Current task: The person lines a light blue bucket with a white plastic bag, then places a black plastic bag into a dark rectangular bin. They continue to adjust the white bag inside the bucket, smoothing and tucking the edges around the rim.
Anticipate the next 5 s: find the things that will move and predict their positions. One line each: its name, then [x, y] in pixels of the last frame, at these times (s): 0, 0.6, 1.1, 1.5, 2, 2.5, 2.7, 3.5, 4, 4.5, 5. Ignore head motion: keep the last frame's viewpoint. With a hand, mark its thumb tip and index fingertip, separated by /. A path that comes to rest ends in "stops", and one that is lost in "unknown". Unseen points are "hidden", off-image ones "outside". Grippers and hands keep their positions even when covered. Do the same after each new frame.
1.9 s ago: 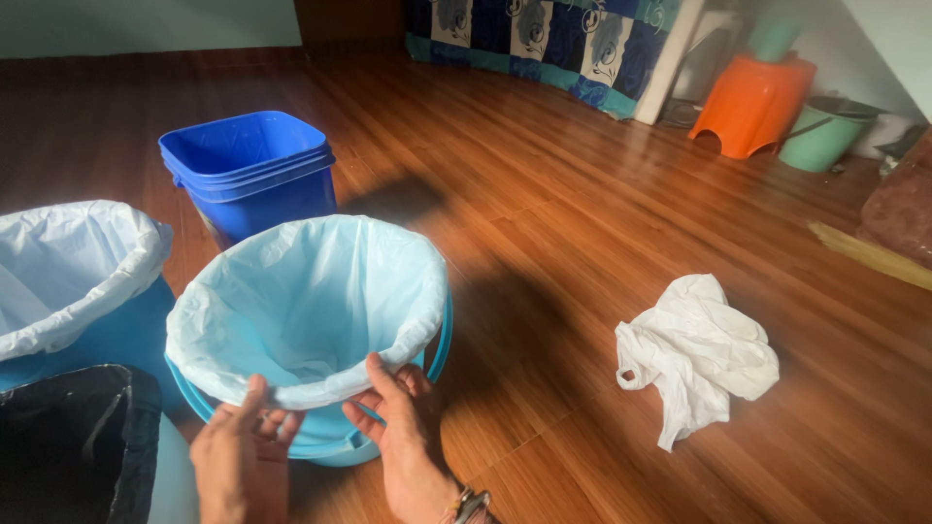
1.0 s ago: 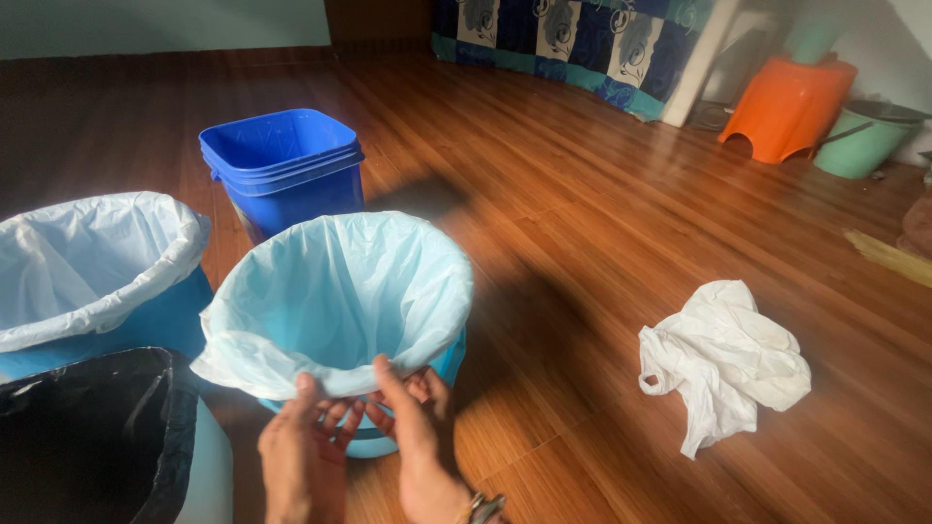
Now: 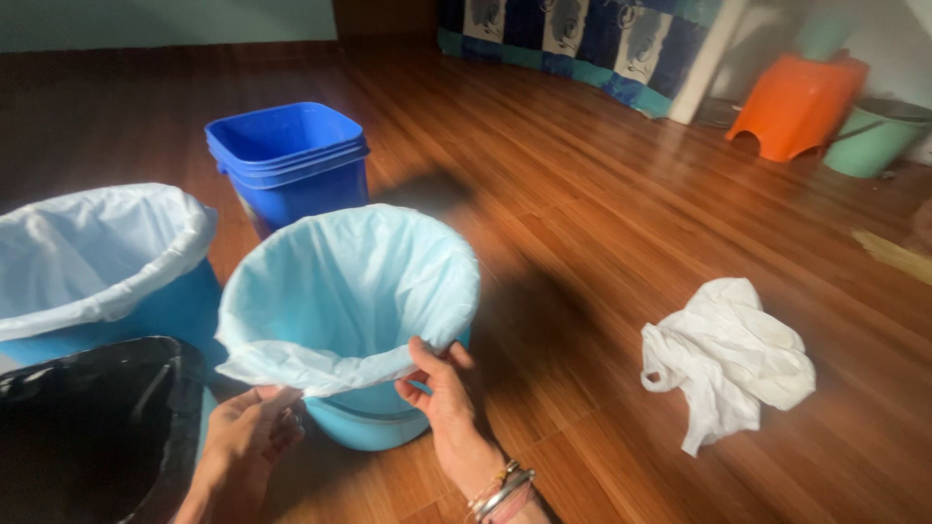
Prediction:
light blue round bucket: [354, 330] [371, 331] [374, 331] [379, 329] [386, 334] [387, 331] [381, 327] [382, 332] [390, 330] [369, 334] [377, 330]
white plastic liner bag: [349, 300] [368, 298] [369, 298] [373, 297] [382, 304] [383, 300] [376, 296] [380, 300] [390, 299] [365, 304] [374, 300]
left hand: [294, 389]/[298, 393] [297, 374]/[291, 375] [314, 368]/[318, 369] [343, 366]/[349, 373] [361, 380]/[355, 389] [363, 384]/[364, 382] [333, 379]/[333, 380] [319, 376]/[318, 373] [318, 376]/[322, 369] [325, 390]/[332, 387] [313, 371]/[310, 380]
right hand: [414, 346]/[418, 350] [423, 345]/[443, 350] [438, 343]/[462, 333] [457, 366]/[479, 353] [453, 352]/[453, 349] [432, 360]/[434, 360] [433, 356]/[432, 359] [436, 357]/[439, 356] [431, 361]/[440, 357] [436, 353]/[450, 346] [426, 368]/[437, 368]

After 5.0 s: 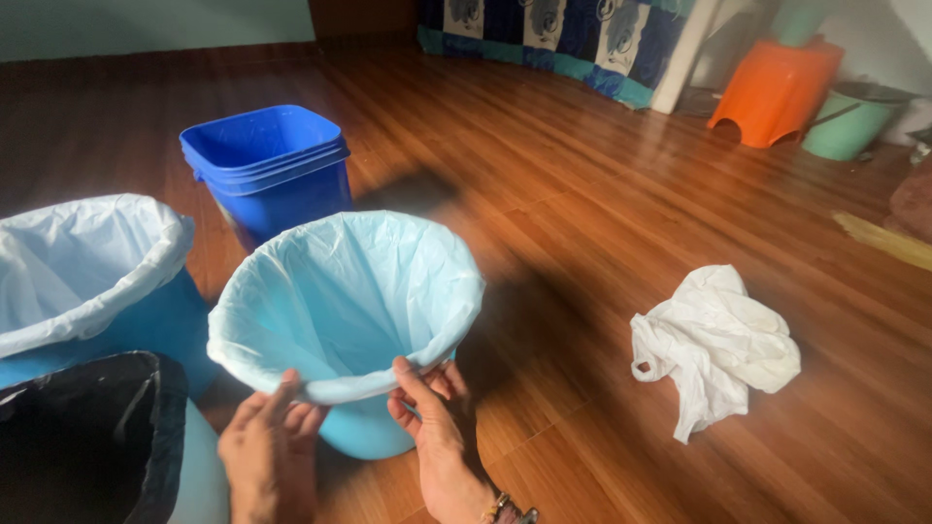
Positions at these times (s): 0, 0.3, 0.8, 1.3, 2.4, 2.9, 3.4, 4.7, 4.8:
light blue round bucket: [349, 336] [347, 343] [350, 342] [350, 338] [361, 334] [336, 337] [326, 336] [351, 340] [351, 338]
white plastic liner bag: [345, 306] [342, 312] [347, 311] [346, 308] [356, 302] [331, 307] [320, 308] [346, 306] [347, 306]
left hand: [286, 381]/[283, 390] [273, 384]/[279, 390] [315, 394]/[343, 421] [253, 373]/[259, 391] [302, 371]/[296, 386] [354, 373]/[367, 381] [324, 377]/[332, 390] [290, 378]/[296, 384] [289, 373]/[292, 381]
right hand: [400, 372]/[412, 371] [406, 360]/[417, 362] [419, 352]/[420, 350] [422, 350]/[425, 354] [406, 360]/[415, 359] [392, 368]/[409, 377] [371, 361]/[387, 361] [383, 364]/[398, 357] [383, 365]/[396, 360]

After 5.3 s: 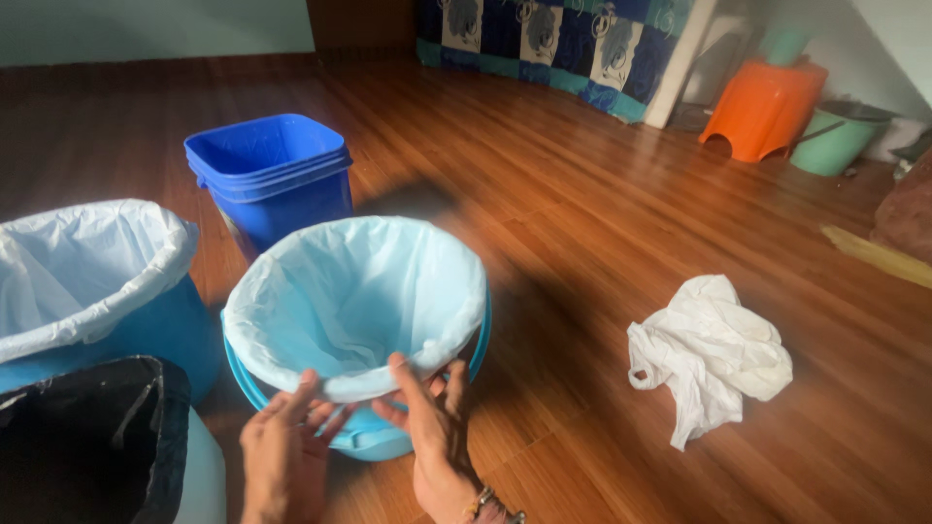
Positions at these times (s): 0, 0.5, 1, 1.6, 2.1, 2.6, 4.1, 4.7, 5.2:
light blue round bucket: [358, 339] [359, 338] [358, 341] [344, 343] [361, 330] [412, 370] [334, 341] [322, 353] [345, 336]
white plastic liner bag: [355, 307] [358, 306] [355, 309] [340, 314] [362, 324] [411, 368] [334, 335] [308, 353] [329, 336]
left hand: [305, 379]/[310, 386] [316, 387]/[323, 391] [334, 383]/[349, 394] [246, 378]/[250, 375] [297, 400]/[261, 400] [326, 430]/[297, 406] [322, 394]/[325, 342] [329, 433]/[309, 414] [435, 359]/[420, 359]
right hand: [399, 360]/[422, 362] [410, 353]/[426, 354] [402, 363]/[418, 351] [416, 362]/[426, 352] [408, 394]/[413, 331] [376, 482]/[355, 461] [376, 459]/[367, 450] [387, 460]/[392, 468] [389, 458]/[393, 463]

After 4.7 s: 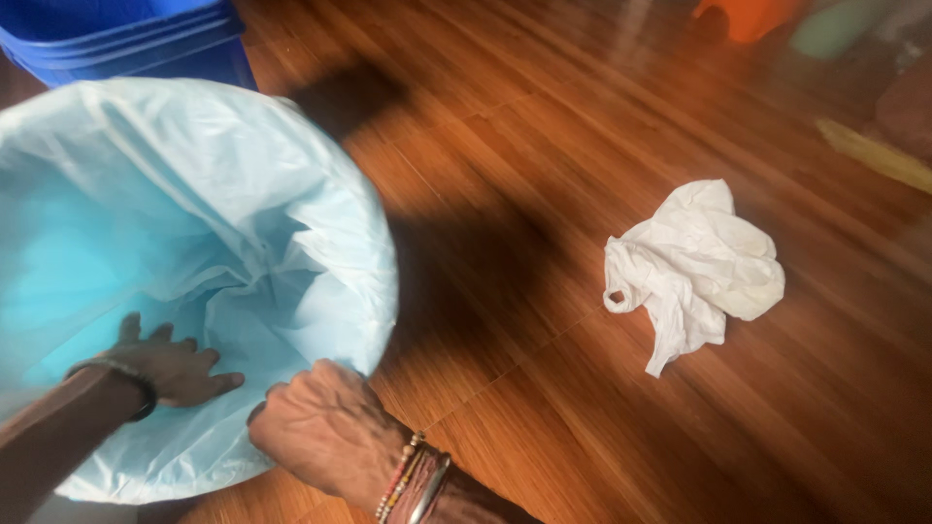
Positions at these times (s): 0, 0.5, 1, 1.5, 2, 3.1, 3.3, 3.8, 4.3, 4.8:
light blue round bucket: [182, 294] [212, 271] [218, 257] [220, 245] [230, 243] [278, 245] [264, 269] [290, 280] [283, 284] [288, 294]
white plastic liner bag: [182, 288] [210, 266] [219, 254] [220, 238] [230, 239] [278, 238] [264, 262] [299, 277] [295, 284] [300, 293]
left hand: [236, 381]/[214, 356] [371, 285]/[357, 282] [248, 188]/[246, 160] [250, 126]/[282, 102] [361, 197]/[343, 162] [137, 298]/[75, 216] [93, 278]/[36, 225] [157, 305]/[105, 245] [150, 313]/[100, 247] [149, 308]/[109, 246]
right hand: [293, 426]/[300, 436] [292, 428]/[296, 434] [303, 412]/[302, 405] [302, 415]/[294, 387] [314, 396]/[287, 385] [328, 412]/[286, 381] [264, 481]/[286, 438] [195, 270]/[210, 268] [231, 266]/[262, 249] [275, 304]/[288, 281]

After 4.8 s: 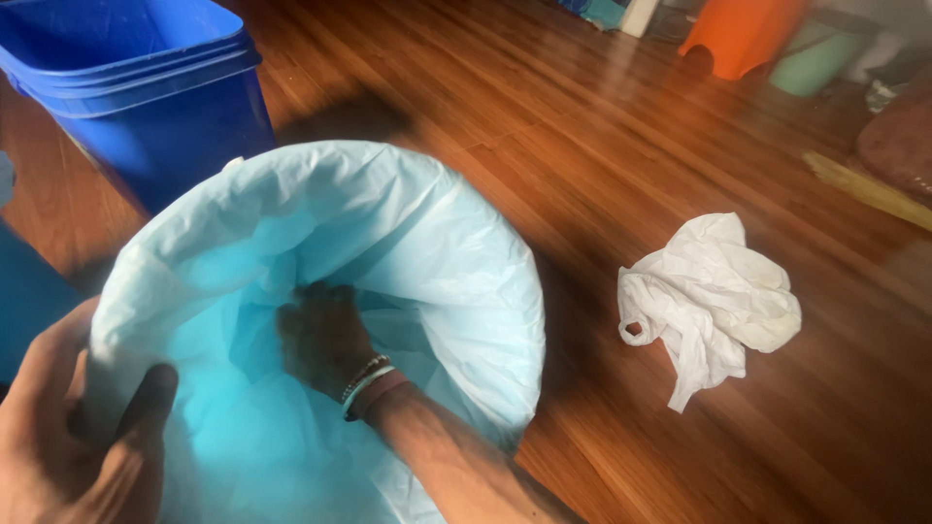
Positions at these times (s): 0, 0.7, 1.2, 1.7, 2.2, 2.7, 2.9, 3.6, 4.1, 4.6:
light blue round bucket: [317, 349] [317, 357] [306, 358] [295, 354] [281, 346] [253, 359] [247, 378] [271, 388] [287, 378] [294, 369]
white plastic liner bag: [317, 342] [317, 351] [301, 353] [298, 350] [281, 339] [252, 350] [246, 368] [281, 374] [294, 367] [295, 361]
left hand: [169, 375]/[126, 307] [273, 220]/[327, 124] [297, 207]/[316, 153] [298, 202]/[317, 156] [272, 204]/[292, 154] [225, 221]/[228, 165] [209, 225]/[217, 169] [229, 226]/[243, 169] [234, 228]/[243, 164] [167, 233]/[157, 167]
right hand: [284, 351]/[296, 325] [289, 407]/[306, 341] [335, 381]/[362, 326] [315, 372]/[300, 284] [266, 269]/[291, 216] [324, 313]/[353, 247] [281, 368]/[293, 292] [263, 434]/[289, 378] [205, 370]/[207, 344] [139, 378]/[200, 413]

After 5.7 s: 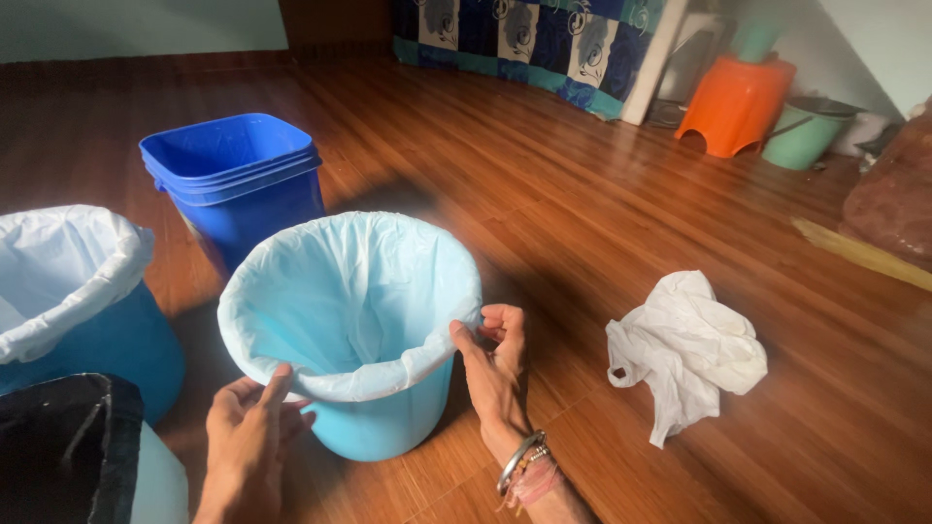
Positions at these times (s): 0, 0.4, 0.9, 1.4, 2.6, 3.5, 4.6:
light blue round bucket: [355, 338] [362, 338] [352, 342] [347, 338] [340, 344] [331, 348] [326, 343]
white plastic liner bag: [351, 306] [358, 306] [348, 310] [341, 308] [336, 315] [327, 315] [321, 307]
left hand: [283, 367]/[281, 375] [286, 376]/[292, 384] [322, 393]/[324, 400] [307, 407]/[307, 391] [278, 381]/[287, 394] [249, 376]/[264, 385] [256, 360]/[262, 371]
right hand: [456, 327]/[484, 312] [437, 357]/[452, 357] [400, 368]/[408, 365] [379, 379]/[380, 372] [356, 433]/[359, 419] [318, 412]/[303, 398] [313, 401]/[289, 388]

